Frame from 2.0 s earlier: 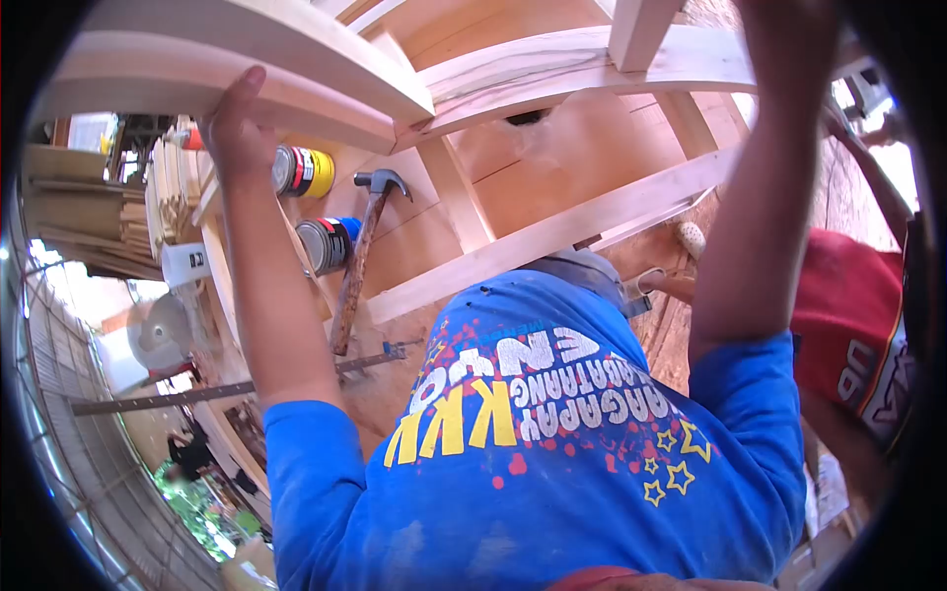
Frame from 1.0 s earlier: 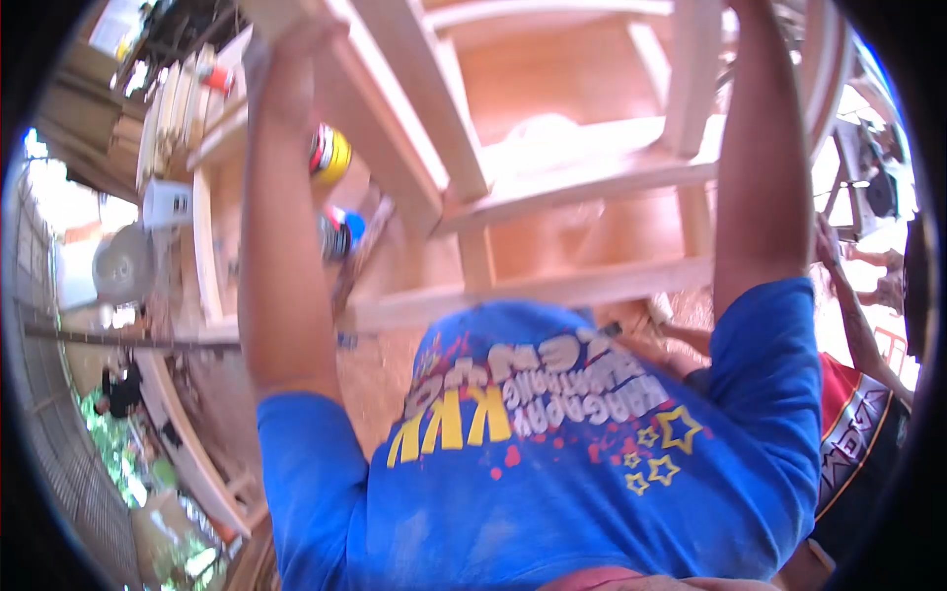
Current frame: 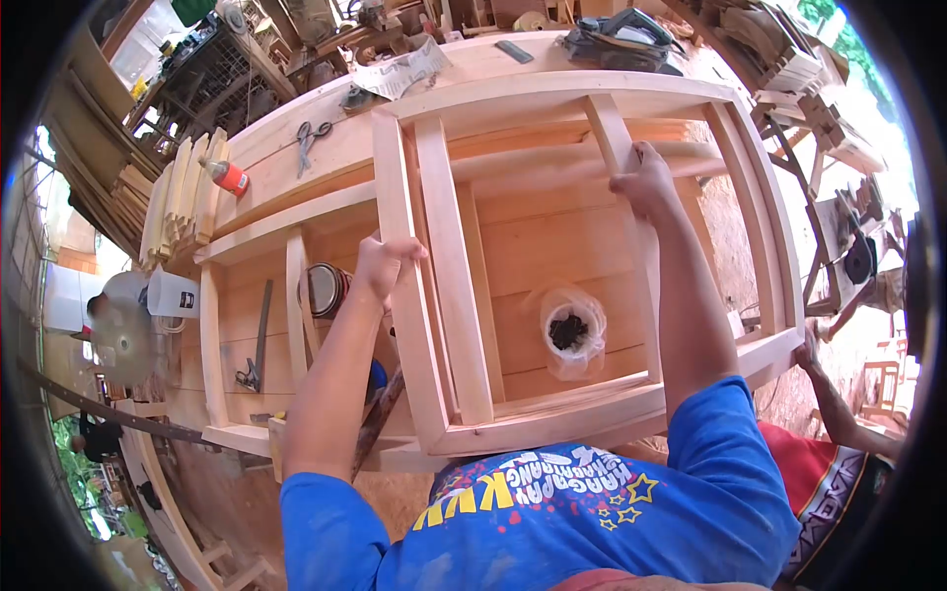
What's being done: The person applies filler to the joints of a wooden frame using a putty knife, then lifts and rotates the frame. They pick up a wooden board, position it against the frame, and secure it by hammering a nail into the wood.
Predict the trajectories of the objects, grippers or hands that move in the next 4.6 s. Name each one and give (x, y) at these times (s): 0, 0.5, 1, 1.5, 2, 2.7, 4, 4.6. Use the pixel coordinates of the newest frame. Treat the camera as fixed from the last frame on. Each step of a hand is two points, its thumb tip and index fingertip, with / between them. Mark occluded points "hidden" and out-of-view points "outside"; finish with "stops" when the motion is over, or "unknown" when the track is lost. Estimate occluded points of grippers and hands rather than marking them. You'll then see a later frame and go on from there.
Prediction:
light wooden frame with crossbars: (584, 259) (577, 268) (530, 327) stops
dark flat putty knife: (639, 154) (639, 169) (717, 184) (372, 455) (287, 489) (299, 504) (436, 454) (427, 462)
left hand: (418, 246)/(416, 242) (423, 249)/(421, 247) (354, 434)/(354, 416) (268, 495)/(265, 486) (274, 486)/(286, 473) (280, 472)/(287, 468) (329, 492)/(319, 481) (315, 496)/(305, 484)
right hand: (615, 181)/(634, 147) (615, 178)/(628, 167) (727, 179)/(715, 160) (384, 461)/(363, 439) (304, 493)/(290, 494) (314, 499)/(297, 503) (453, 452)/(440, 451) (439, 459)/(425, 458)

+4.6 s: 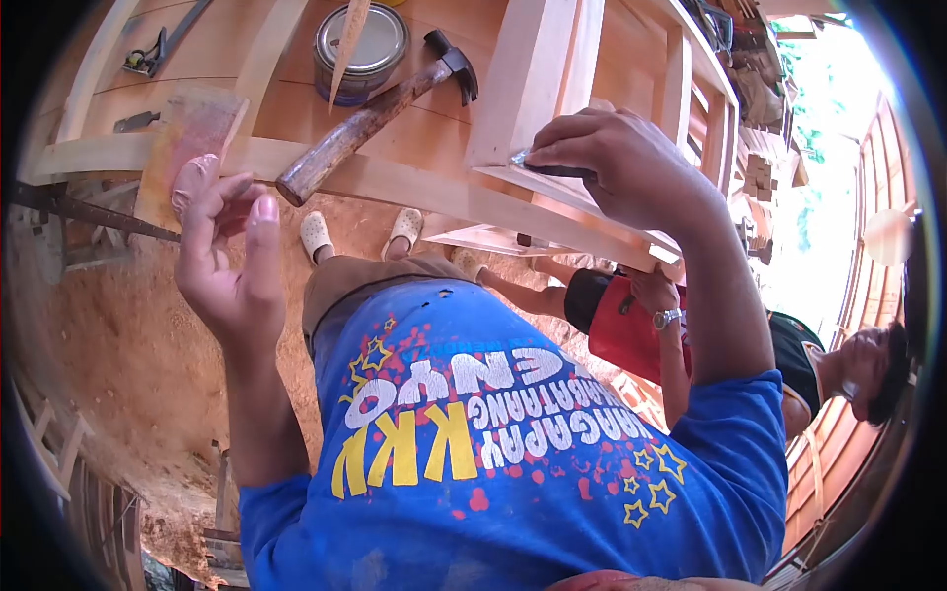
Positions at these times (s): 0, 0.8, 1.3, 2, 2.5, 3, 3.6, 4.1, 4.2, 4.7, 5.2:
dark flat putty knife: (545, 164) (615, 127) (593, 134) (607, 126) (607, 129) (607, 133) (583, 149) (603, 122) (597, 123) (597, 130) (607, 130)
left hand: (260, 205)/(243, 176) (301, 199)/(285, 173) (516, 186)/(500, 118) (523, 182)/(496, 119) (518, 182)/(485, 119) (504, 178)/(486, 123) (518, 182)/(496, 117) (502, 181)/(486, 124) stops
right hand: (590, 158)/(541, 158) (625, 128)/(603, 106) (595, 125)/(573, 99) (603, 115)/(587, 98) (600, 119)/(587, 107) (631, 141)/(629, 129) (617, 169)/(596, 157) (608, 118)/(590, 112) (603, 120)/(586, 115) (596, 128)/(574, 124) (604, 123)/(581, 114)

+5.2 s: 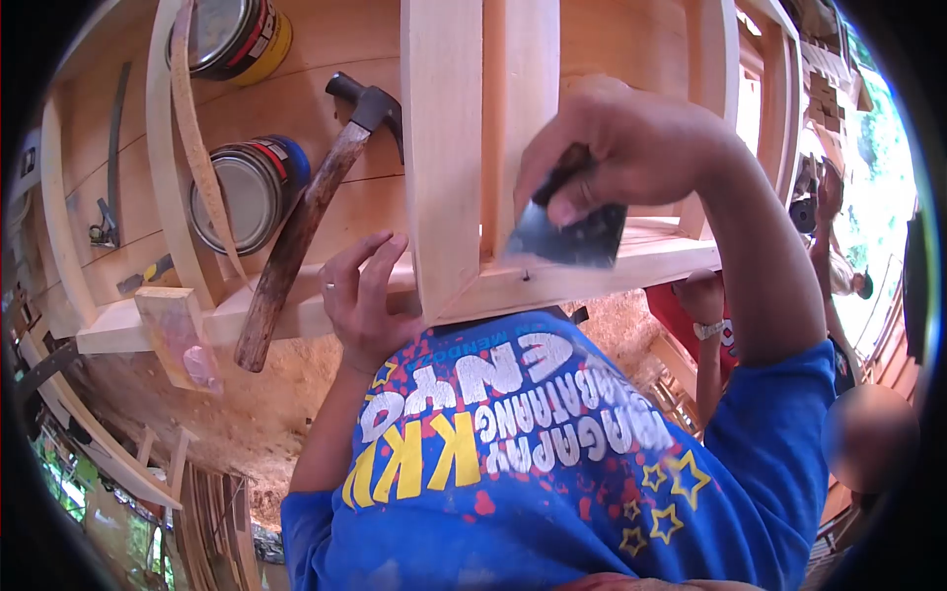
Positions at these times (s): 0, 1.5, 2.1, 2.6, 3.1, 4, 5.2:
dark flat putty knife: (567, 226) (473, 322) (424, 395) (305, 428) (347, 369) hidden hidden
left hand: (446, 286)/(400, 238) (434, 313)/(393, 264) (349, 397)/(335, 381) (321, 413)/(315, 398) (329, 388)/(316, 373) (308, 339)/(296, 321) (310, 334)/(304, 314)
right hand: (558, 219)/(523, 201) (502, 336)/(480, 309) (452, 408)/(428, 380) (322, 451)/(303, 421) (357, 404)/(355, 354) (381, 384)/(392, 367) (376, 370)/(391, 346)

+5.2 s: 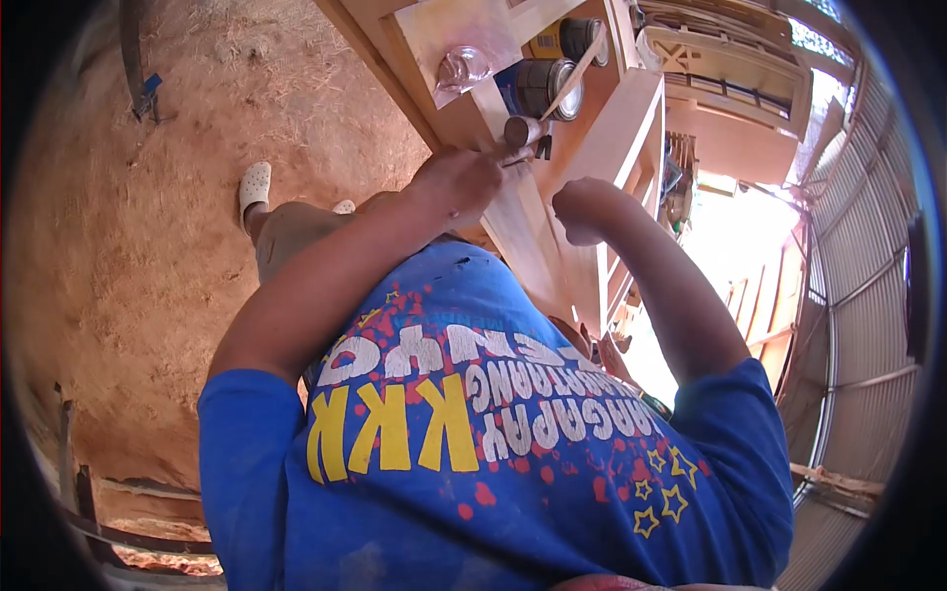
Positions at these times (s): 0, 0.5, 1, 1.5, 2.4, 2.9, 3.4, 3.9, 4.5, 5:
dark flat putty knife: hidden (584, 206) (594, 203) (588, 198) (613, 234) (615, 223) (631, 255) (618, 244) (588, 299) (570, 282)
left hand: (481, 182)/(517, 166) (484, 185)/(529, 162) (485, 190)/(529, 164) (497, 203)/(538, 165) (515, 207)/(540, 164) (514, 207)/(539, 163) (553, 227)/(573, 190) (602, 206)/(616, 179) (635, 201)/(642, 194) (620, 207)/(620, 196)
right hand: (583, 223)/(578, 220) (592, 193)/(591, 195) (590, 189)/(581, 194) (587, 187)/(581, 180) (622, 249)/(614, 234) (634, 232)/(615, 218) (636, 272)/(631, 258) (630, 260)/(618, 240) (583, 310)/(595, 288) (580, 287)/(574, 272)

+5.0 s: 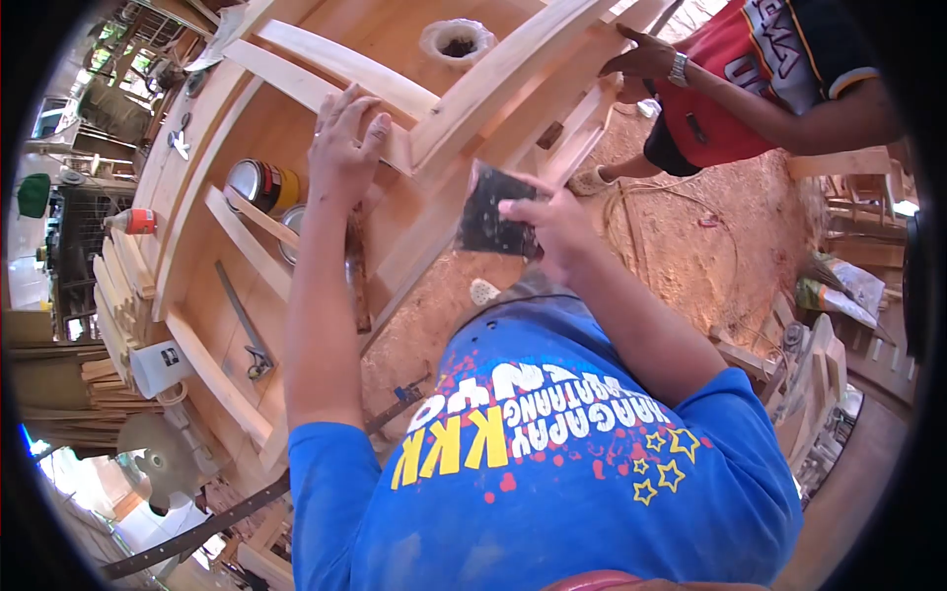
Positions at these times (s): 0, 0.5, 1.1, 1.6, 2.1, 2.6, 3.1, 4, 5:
dark flat putty knife: (497, 211) (448, 215) (433, 216) (511, 107) (580, 170) (606, 186) (636, 90) (406, 338) (370, 406)
small wooden board with pink filler: (326, 371) (326, 371) (326, 371) (326, 371) (326, 371) (326, 371) (326, 371) (326, 371) (333, 342)
left hand: (384, 117)/(373, 99) (383, 120)/(373, 102) (383, 123)/(374, 101) (407, 222)/(365, 188) (432, 257)/(401, 233) (447, 262)/(399, 233) (471, 247)/(409, 221) (322, 420)/(318, 416) (327, 398)/(353, 366)
right hand: (500, 206)/(492, 177) (452, 205)/(450, 189) (438, 205)/(438, 190) (539, 104)/(514, 71) (595, 164)/(577, 133) (621, 178)/(593, 150) (643, 93)/(612, 73) (418, 320)/(421, 295) (411, 417)/(400, 435)

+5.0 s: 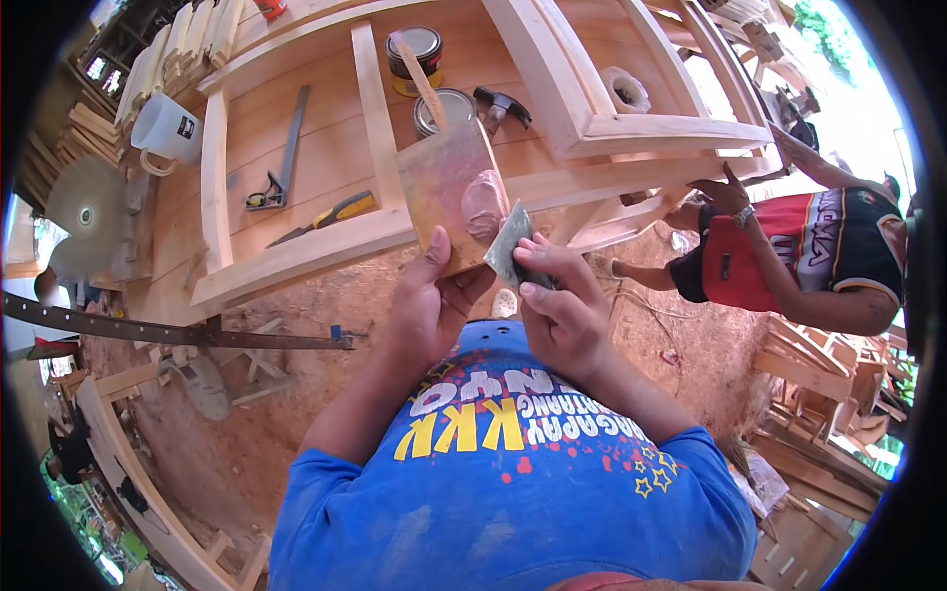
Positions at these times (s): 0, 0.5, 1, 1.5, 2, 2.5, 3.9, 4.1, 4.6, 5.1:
dark flat putty knife: (513, 247) (521, 231) (514, 264) (536, 234) (528, 273) (494, 208) (391, 181) stops
small wooden board with pink filler: (453, 195) (444, 198) (412, 198) (469, 254) (382, 241) (367, 223) stops
left hand: (433, 228)/(472, 221) (423, 230)/(460, 223) (376, 233)/(421, 219) (425, 277)/(465, 265) (355, 255)/(374, 258) (321, 249)/(331, 248) (417, 331)/(416, 322) (471, 322)/(468, 310) (668, 211)/(663, 197) (577, 57)/(535, 57)
right hand: (525, 286)/(524, 289) (533, 270)/(527, 269) (533, 283)/(521, 285) (534, 191)/(536, 181) (524, 251)/(537, 217) (500, 185)/(512, 156) (611, 238)/(612, 229) (668, 260)/(669, 256) (731, 276)/(727, 287) (743, 150)/(740, 155)

